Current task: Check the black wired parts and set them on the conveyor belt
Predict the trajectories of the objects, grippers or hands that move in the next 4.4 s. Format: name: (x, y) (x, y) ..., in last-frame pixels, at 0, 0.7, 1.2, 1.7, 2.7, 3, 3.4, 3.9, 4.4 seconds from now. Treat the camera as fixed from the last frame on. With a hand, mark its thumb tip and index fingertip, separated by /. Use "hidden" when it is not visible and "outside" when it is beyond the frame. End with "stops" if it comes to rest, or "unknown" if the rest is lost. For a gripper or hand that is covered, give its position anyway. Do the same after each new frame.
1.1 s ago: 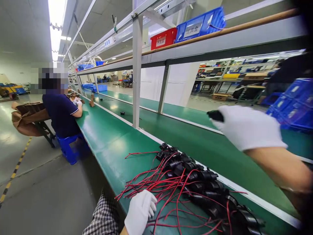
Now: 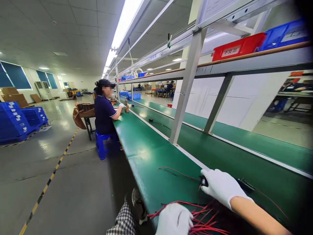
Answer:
black plastic part with red wire: (204, 181) (192, 231) outside outside outside outside outside outside outside
left hand: (186, 207)/(189, 207) outside/(203, 227) outside outside outside (187, 218)/outside (194, 222)/outside outside outside

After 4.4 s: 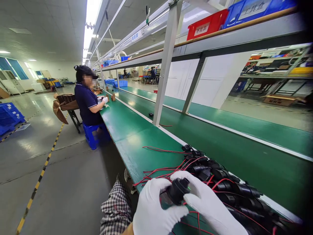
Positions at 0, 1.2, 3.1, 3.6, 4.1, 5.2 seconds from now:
black plastic part with red wire: (178, 191) hidden (155, 109) stops
black plastic part with red wire: hidden hidden (175, 195) (172, 188) (174, 190) (175, 189)
left hand: (189, 211)/(171, 187) (155, 180)/(156, 178) (181, 206)/(182, 197) (163, 181)/(183, 203) (173, 193)/(188, 204) (186, 205)/(175, 190)

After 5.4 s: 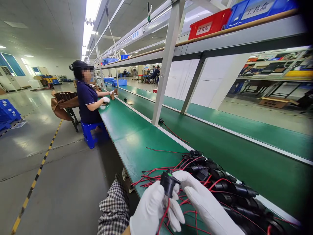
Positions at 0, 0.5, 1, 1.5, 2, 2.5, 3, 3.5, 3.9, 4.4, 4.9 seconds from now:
black plastic part with red wire: (169, 183) (168, 189) (293, 122) (229, 155) (201, 136) (158, 107) stops
black plastic part with red wire: hidden hidden hidden hidden (187, 141) (163, 183) (178, 206) (179, 191) (175, 188) (178, 188) (180, 191)
left hand: (160, 183)/(177, 197) (160, 182)/(169, 214) (157, 176)/(159, 178) (160, 180)/(162, 183) (153, 170)/(158, 172) (160, 182)/(174, 184) (176, 211)/(190, 219) (171, 183)/(187, 200) (167, 179)/(183, 198) (170, 181)/(189, 194) (180, 197)/(189, 196)
right hand: (181, 183)/(174, 188) (170, 195)/(162, 188) (262, 126)/(270, 131) (224, 151)/(228, 150) (184, 143)/(187, 140) (174, 189)/(171, 174) (187, 201)/(192, 213) (180, 195)/(178, 185) (178, 194)/(170, 182) (182, 191)/(172, 178) (189, 199)/(178, 175)

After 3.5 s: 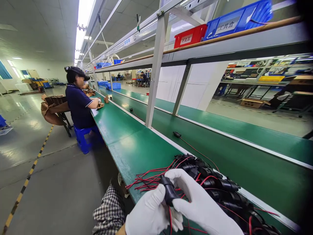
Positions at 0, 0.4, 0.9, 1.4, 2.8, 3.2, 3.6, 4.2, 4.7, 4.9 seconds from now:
black plastic part with red wire: (169, 191) (165, 187) (168, 187) (169, 191) (167, 182) (246, 127) (219, 157) (209, 153) (191, 148) (191, 148)
black plastic part with red wire: hidden hidden hidden hidden hidden hidden hidden (204, 152) (167, 187) (173, 203)
left hand: (162, 183)/(176, 199) (157, 180)/(173, 197) (160, 182)/(178, 192) (169, 196)/(178, 194) (155, 178)/(175, 196) (152, 181)/(153, 178) (153, 182)/(154, 180) (152, 175)/(157, 175) (170, 196)/(175, 186) (173, 214)/(187, 208)
right hand: (171, 195)/(168, 185) (168, 194)/(162, 182) (172, 190)/(163, 178) (179, 198)/(168, 175) (169, 180)/(158, 181) (237, 131)/(245, 132) (219, 158)/(224, 158) (199, 156)/(204, 152) (178, 196)/(176, 176) (184, 212)/(177, 184)

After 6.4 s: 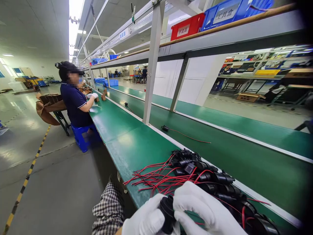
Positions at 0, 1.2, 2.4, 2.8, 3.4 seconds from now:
black plastic part with red wire: (167, 213) (168, 191) (170, 195) (161, 187) hidden
left hand: (162, 212)/(176, 216) (160, 185)/(177, 197) (177, 207)/(167, 196) (151, 179)/(167, 211) (148, 176)/(151, 177)

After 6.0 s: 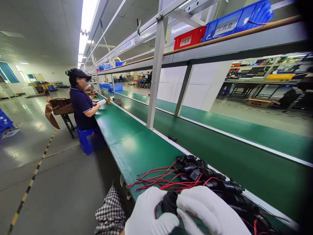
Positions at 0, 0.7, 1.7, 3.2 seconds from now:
black plastic part with red wire: (170, 203) (171, 198) (168, 195) (167, 192)
left hand: (180, 219)/(175, 203) (163, 195)/(180, 209) (161, 188)/(178, 200) (156, 185)/(171, 214)
right hand: (184, 207)/(182, 214) (178, 213)/(172, 195) (172, 201)/(168, 192) (169, 190)/(161, 186)

